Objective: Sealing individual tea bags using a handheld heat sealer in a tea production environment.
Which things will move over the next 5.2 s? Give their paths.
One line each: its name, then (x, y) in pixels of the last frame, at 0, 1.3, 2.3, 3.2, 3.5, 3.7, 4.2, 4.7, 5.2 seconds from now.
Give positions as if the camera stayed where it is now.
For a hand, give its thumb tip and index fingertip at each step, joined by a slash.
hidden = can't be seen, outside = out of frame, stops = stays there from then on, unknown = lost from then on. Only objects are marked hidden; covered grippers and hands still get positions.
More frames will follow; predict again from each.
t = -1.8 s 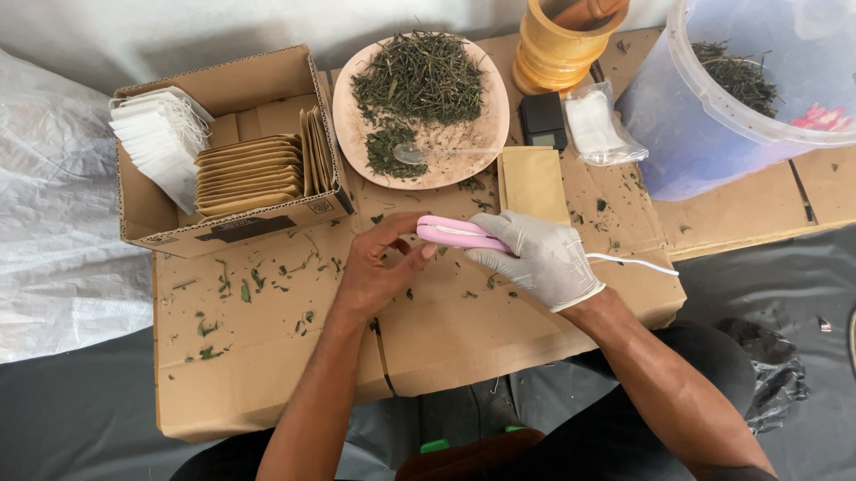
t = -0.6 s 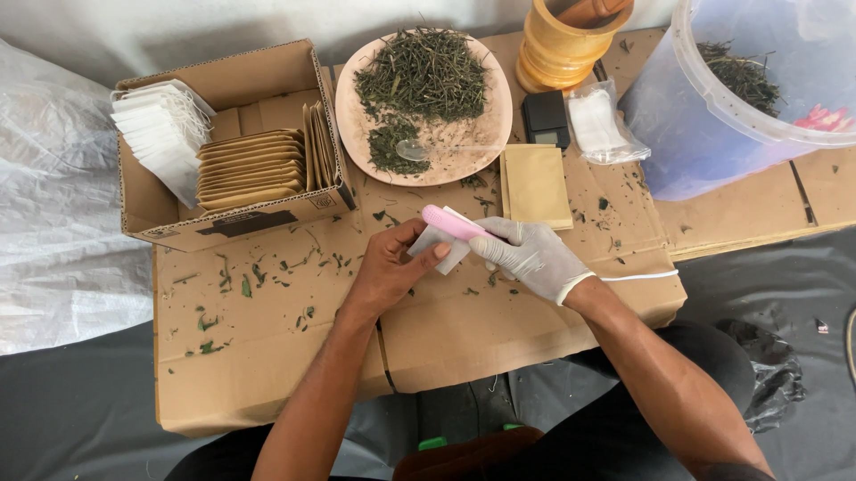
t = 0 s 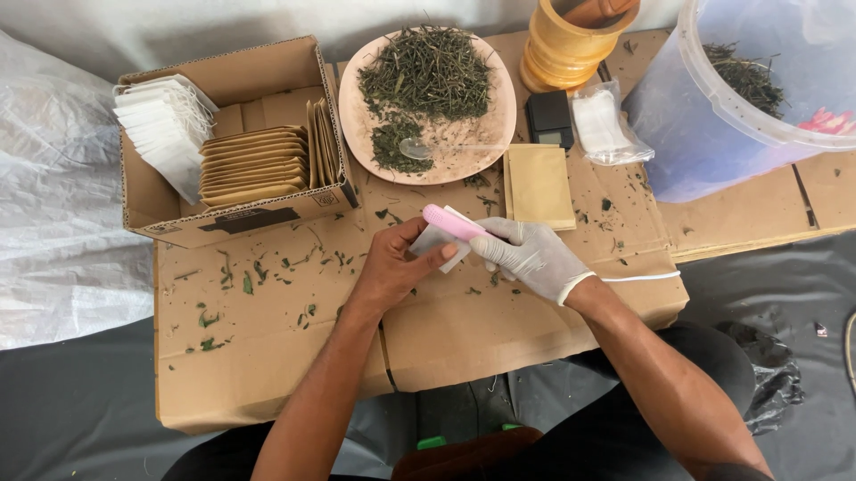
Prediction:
left hand: (462, 248)/(457, 240) (460, 245)/(454, 237) (437, 225)/(447, 221) (442, 224)/(444, 218) (443, 229)/(444, 221) (447, 230)/(444, 221) (440, 223)/(440, 220) (438, 220)/(444, 213) (440, 220)/(444, 208)
right hand: (468, 239)/(462, 234) (462, 241)/(460, 232) (472, 226)/(470, 220) (470, 237)/(475, 209) stops

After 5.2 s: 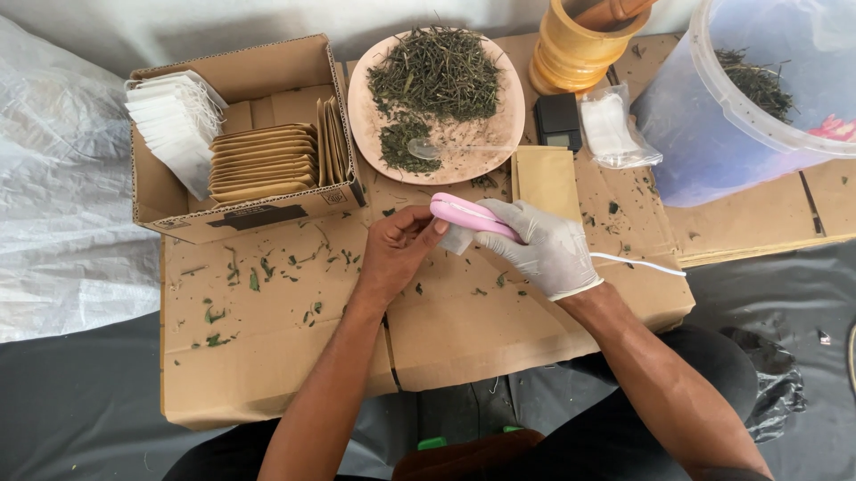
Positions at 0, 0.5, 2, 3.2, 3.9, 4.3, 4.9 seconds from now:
pink handheld heat sealer: (477, 216) (477, 220) (475, 223) (554, 197) (627, 204) (623, 206) (641, 215)
white tea bag: (456, 238) (455, 240) (454, 243) (443, 219) (440, 220) (437, 219) (432, 220)
left hand: (448, 220)/(452, 208) (448, 224)/(450, 212) (448, 223)/(452, 218) (427, 211)/(435, 209) (425, 212)/(432, 207) (422, 211)/(426, 205) (418, 210)/(424, 202)
right hand: (478, 236)/(481, 206) (476, 237)/(480, 206) (474, 240)/(478, 209) (546, 217)/(552, 164) (609, 225)/(636, 195) (609, 229)/(636, 192) (522, 251)/(499, 211)

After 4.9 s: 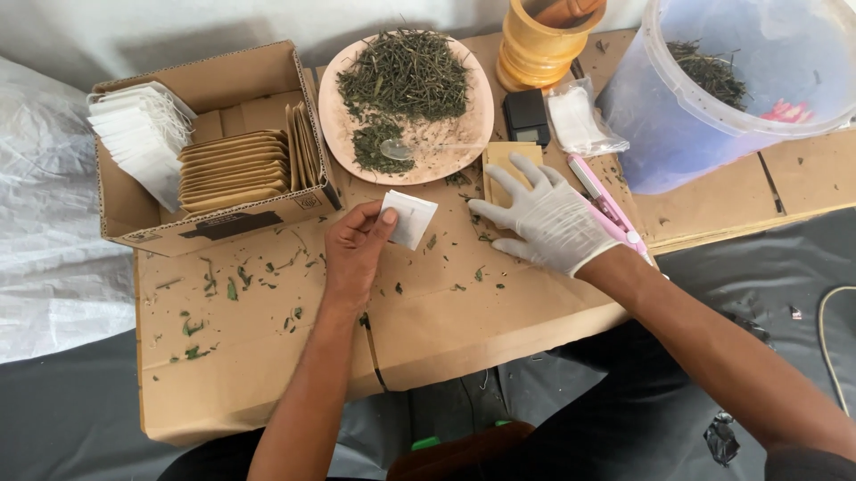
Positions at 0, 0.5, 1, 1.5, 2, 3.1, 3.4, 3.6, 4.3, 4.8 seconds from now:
pink handheld heat sealer: (607, 208) (607, 208) (578, 175) (609, 209) (596, 218) stops
white tea bag: (407, 219) (408, 220) (406, 220) (409, 222) (404, 221) (412, 221) (429, 245) (435, 252) (419, 231) (426, 205)
brown kraft paper sachet: (512, 167) (512, 167) (512, 167) (512, 167) (512, 167) (531, 176) (499, 175) (448, 220) (407, 246) (403, 238)
left hand: (392, 210)/(397, 202) (392, 211)/(397, 203) (389, 212)/(393, 204) (391, 213)/(396, 205) (389, 213)/(393, 205) (395, 216)/(398, 209) (415, 237)/(425, 228) (422, 245)/(432, 233) (409, 222)/(413, 214) (400, 217)/(406, 202)
right hand: (499, 246)/(474, 207) (517, 244)/(500, 174) (556, 238)/(559, 177) (601, 240)/(617, 192) (542, 236)/(537, 193) (562, 171)/(550, 162) (548, 156)/(541, 143) (484, 197)/(475, 182) (419, 222)/(411, 172) (435, 196)/(432, 184)

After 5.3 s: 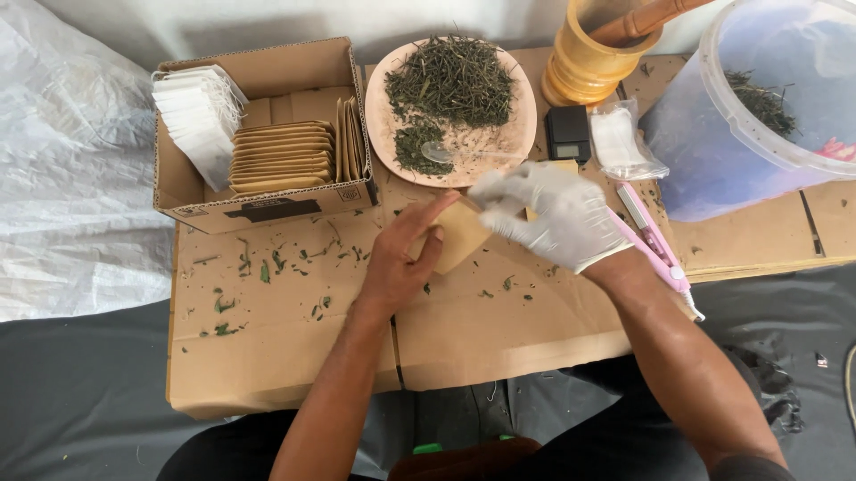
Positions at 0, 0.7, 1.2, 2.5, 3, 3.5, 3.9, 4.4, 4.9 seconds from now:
white tea bag: (488, 187) (472, 252) (470, 257) (478, 264) (481, 262) (485, 261) (493, 245) (505, 223) (518, 197)
brown kraft paper sachet: (457, 232) (443, 231) (450, 221) (445, 199) (461, 211) (476, 229) (481, 244) (481, 256) (457, 240)
left hand: (441, 225)/(457, 189) (453, 242)/(441, 242) (446, 221)/(441, 235) (464, 234)/(455, 235) (471, 232)/(464, 238) (511, 281)/(505, 183) (479, 264)/(514, 200) (493, 270)/(503, 217) (486, 264)/(459, 205)
right hand: (481, 216)/(486, 198) (457, 235)/(469, 233) (451, 244)/(476, 239) (472, 239)/(473, 229) (482, 233)/(488, 228) (481, 237)/(475, 226) (488, 250)/(483, 247) (512, 253)/(469, 233) (526, 195)/(533, 169)

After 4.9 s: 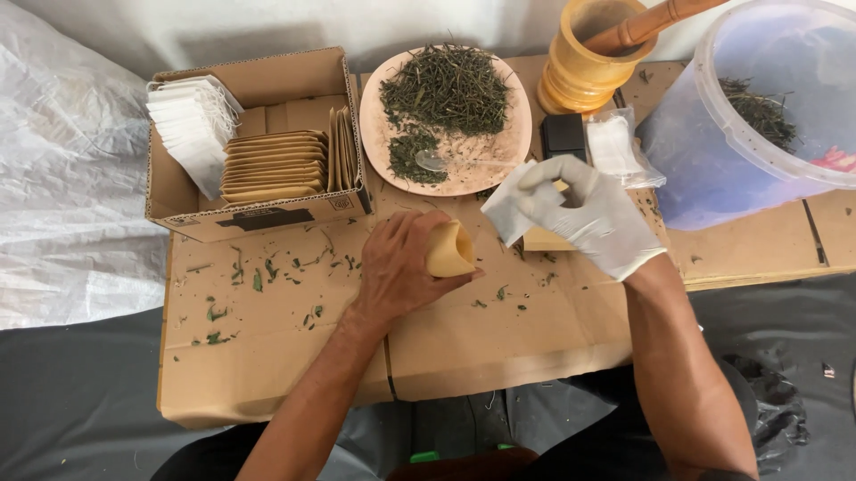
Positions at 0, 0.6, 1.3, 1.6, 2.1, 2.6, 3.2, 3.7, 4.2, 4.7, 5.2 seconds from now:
white tea bag: (510, 207) (488, 219) (466, 214) (458, 219) (453, 219) (449, 224) (449, 236) hidden hidden hidden hidden
brown kraft paper sachet: (449, 250) (455, 247) (439, 238) (440, 240) (438, 239) (436, 239) (435, 240) (441, 242) (443, 211) (441, 239) (445, 241)
left hand: (478, 274)/(450, 215) (487, 275)/(449, 206) (474, 260)/(426, 198) (473, 257)/(425, 200) (472, 253)/(424, 202) (458, 244)/(426, 207) (455, 242)/(431, 213) (461, 244)/(443, 216) (394, 235)/(380, 175) (385, 213)/(428, 204) (394, 218)/(431, 205)
right hand: (517, 206)/(525, 179) (486, 211)/(494, 196) (481, 220)/(472, 207) (463, 228)/(450, 220) (460, 233)/(464, 176) (456, 237)/(453, 226) (442, 255)/(436, 241) (439, 271)/(434, 251) (471, 234)/(461, 210) (448, 272)/(430, 242) (447, 277)/(425, 245)

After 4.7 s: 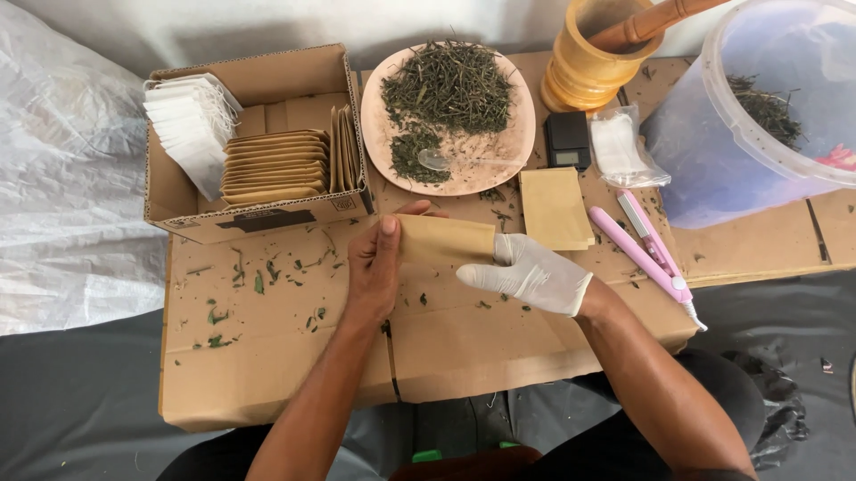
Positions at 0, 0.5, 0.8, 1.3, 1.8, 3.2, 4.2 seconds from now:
pink handheld heat sealer: (642, 246) (642, 246) (642, 246) (642, 246) (642, 246) (642, 246) (665, 255)
brown kraft paper sachet: (445, 240) (449, 242) (448, 245) (448, 244) (424, 219) (454, 275) (428, 238)
left hand: (388, 215)/(431, 205) (397, 220)/(434, 207) (428, 230)/(445, 211) (434, 232)/(450, 218) (404, 228)/(406, 216) (448, 243)/(450, 239) (397, 215)/(413, 198)
right hand: (453, 274)/(434, 243) (452, 279)/(428, 247) (449, 278)/(425, 241) (465, 264)/(445, 239) (468, 237)/(494, 183) (471, 246)/(471, 246) (652, 270)/(671, 245)

